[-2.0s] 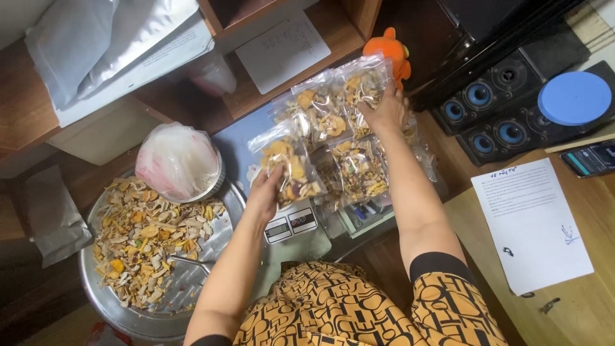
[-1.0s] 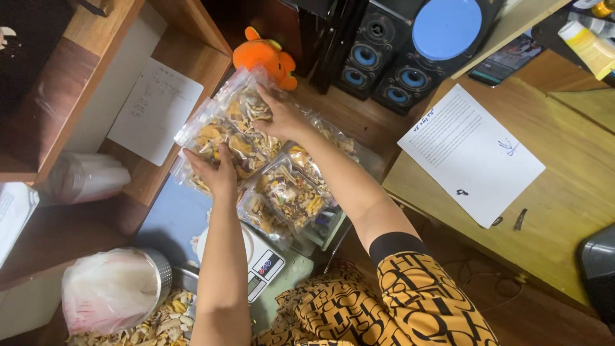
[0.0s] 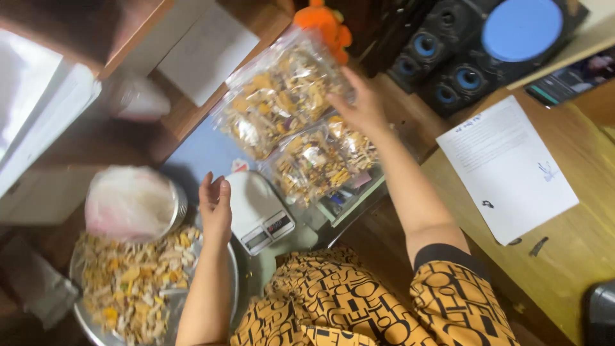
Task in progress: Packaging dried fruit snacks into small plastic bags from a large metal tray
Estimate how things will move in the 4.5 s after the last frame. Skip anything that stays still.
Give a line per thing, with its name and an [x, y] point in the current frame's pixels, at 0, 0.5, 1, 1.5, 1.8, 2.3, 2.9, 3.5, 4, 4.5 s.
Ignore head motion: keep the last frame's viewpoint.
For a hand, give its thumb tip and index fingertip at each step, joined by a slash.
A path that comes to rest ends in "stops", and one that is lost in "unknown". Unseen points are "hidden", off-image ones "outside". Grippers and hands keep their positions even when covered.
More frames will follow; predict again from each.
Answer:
small clear zip bag: hidden hidden [80, 245] outside outside outside outside outside outside outside
metal spoon: [161, 315] [161, 315] [161, 315] [161, 315] [161, 315] [161, 315] [161, 315] [161, 315] [157, 324] outside
pile of dried fruit pieces: [133, 284] [133, 284] [133, 284] [133, 284] [133, 284] [133, 284] [133, 284] [133, 284] [133, 284] [100, 288]
left hand: [225, 186]/[212, 175] [202, 314]/[204, 306] outside outside outside outside outside outside outside outside
right hand: [329, 99]/[343, 68] [207, 225]/[198, 220] [92, 260]/[95, 260] [164, 326]/[162, 326] [163, 304]/[168, 297] outside outside outside [174, 318]/[176, 299] outside/[61, 337]

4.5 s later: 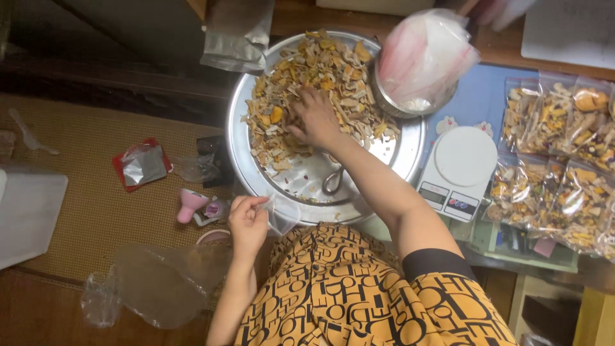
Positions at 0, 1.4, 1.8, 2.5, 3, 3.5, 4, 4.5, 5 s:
small clear zip bag: [281, 213] [257, 232] [256, 228] [299, 223] [305, 205] [307, 207] [310, 204] [320, 199] [330, 201]
metal spoon: [333, 180] hidden hidden [343, 189] [374, 178] [413, 164] [408, 154] [386, 161] [364, 177]
pile of dried fruit pieces: [312, 104] [317, 127] [325, 125] stops
left hand: [261, 213]/[266, 200] [239, 233]/[241, 217] [239, 230]/[241, 215] [283, 210]/[288, 196] [291, 195]/[295, 182] [293, 196]/[297, 182] [297, 190]/[300, 175] [306, 186]/[308, 174] [319, 182]/[319, 166]
right hand: [290, 129]/[293, 105] [231, 148]/[231, 118] [267, 160]/[262, 136] [360, 191]/[368, 187] [358, 169]/[361, 172] [391, 166]/[385, 159] [403, 161]/[403, 153] [392, 159]/[388, 156] [372, 175]/[367, 172]

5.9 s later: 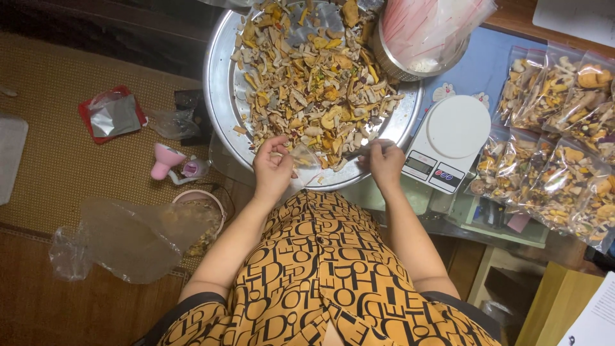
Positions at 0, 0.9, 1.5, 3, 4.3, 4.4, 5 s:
metal spoon: [359, 152] [359, 147] [404, 119] [330, 162] [358, 136] [360, 138] [372, 133]
left hand: [288, 158]/[286, 139] [297, 158]/[295, 138] [293, 160]/[290, 140] [302, 159]/[297, 135] [292, 157]/[284, 134] [294, 157]/[286, 134] [290, 160]/[281, 136]
right hand: [371, 146]/[364, 147] [363, 145]/[357, 142] [410, 128]/[412, 120] [334, 167]/[327, 158] [378, 136]/[370, 132] [380, 137]/[372, 133] [383, 144]/[380, 134]

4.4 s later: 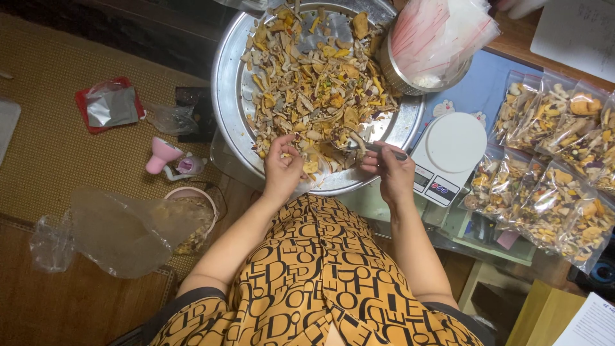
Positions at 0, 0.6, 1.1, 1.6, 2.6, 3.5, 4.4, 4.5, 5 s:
metal spoon: [366, 146] [381, 143] [359, 160] [365, 146] [379, 130] [365, 143] [378, 134] [389, 128] [361, 143]
right hand: [386, 147]/[378, 142] [390, 154]/[388, 144] [362, 153]/[357, 151] [376, 143]/[370, 140] [392, 140]/[389, 132] [379, 142]/[373, 139] [391, 146]/[387, 138] [400, 139]/[399, 131] [379, 141]/[372, 139]

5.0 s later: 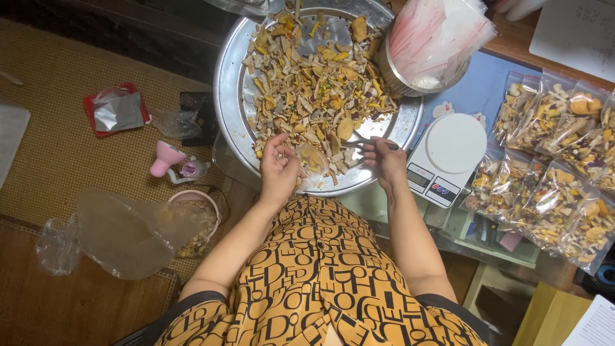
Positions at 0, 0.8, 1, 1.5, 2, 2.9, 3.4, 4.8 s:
small clear zip bag: [310, 164] [308, 166] [305, 165] [341, 165] [434, 156] [457, 156] [457, 156] [346, 193]
metal spoon: [362, 142] [343, 154] [380, 137] [367, 150] stops
left hand: [297, 160]/[286, 134] [295, 158]/[284, 132] [292, 160]/[282, 133] [345, 160]/[350, 118] [357, 175]/[362, 142] [328, 176]/[332, 151] [324, 174]/[325, 148] [361, 191]/[362, 182]
right hand: [379, 140]/[373, 137] [365, 163]/[359, 154] [389, 149]/[388, 140] [371, 180]/[371, 154] [460, 176]/[466, 165] [453, 207]/[456, 205] [445, 192]/[440, 187] [391, 199]/[392, 193]

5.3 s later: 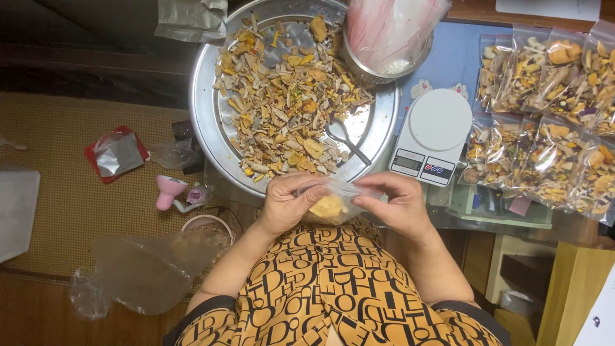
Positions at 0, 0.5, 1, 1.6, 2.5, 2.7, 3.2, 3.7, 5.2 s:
small clear zip bag: [332, 203] [333, 207] [336, 210] [333, 202] [332, 196] [333, 175] [325, 167] [393, 161] outside
left hand: [328, 190]/[330, 185] [329, 198]/[331, 191] [334, 203]/[337, 196] [325, 190]/[329, 191] [333, 185]/[334, 171] [336, 191]/[332, 175] [323, 172]/[320, 165] [312, 158]/[316, 154] [283, 174]/[289, 168]
right hand: [356, 202]/[358, 185] [350, 202]/[351, 194] [346, 206]/[345, 201] [345, 202]/[345, 193] [347, 181]/[343, 181] [365, 143]/[367, 133] [334, 194]/[338, 165] [400, 183]/[403, 159] [506, 98]/[523, 88]

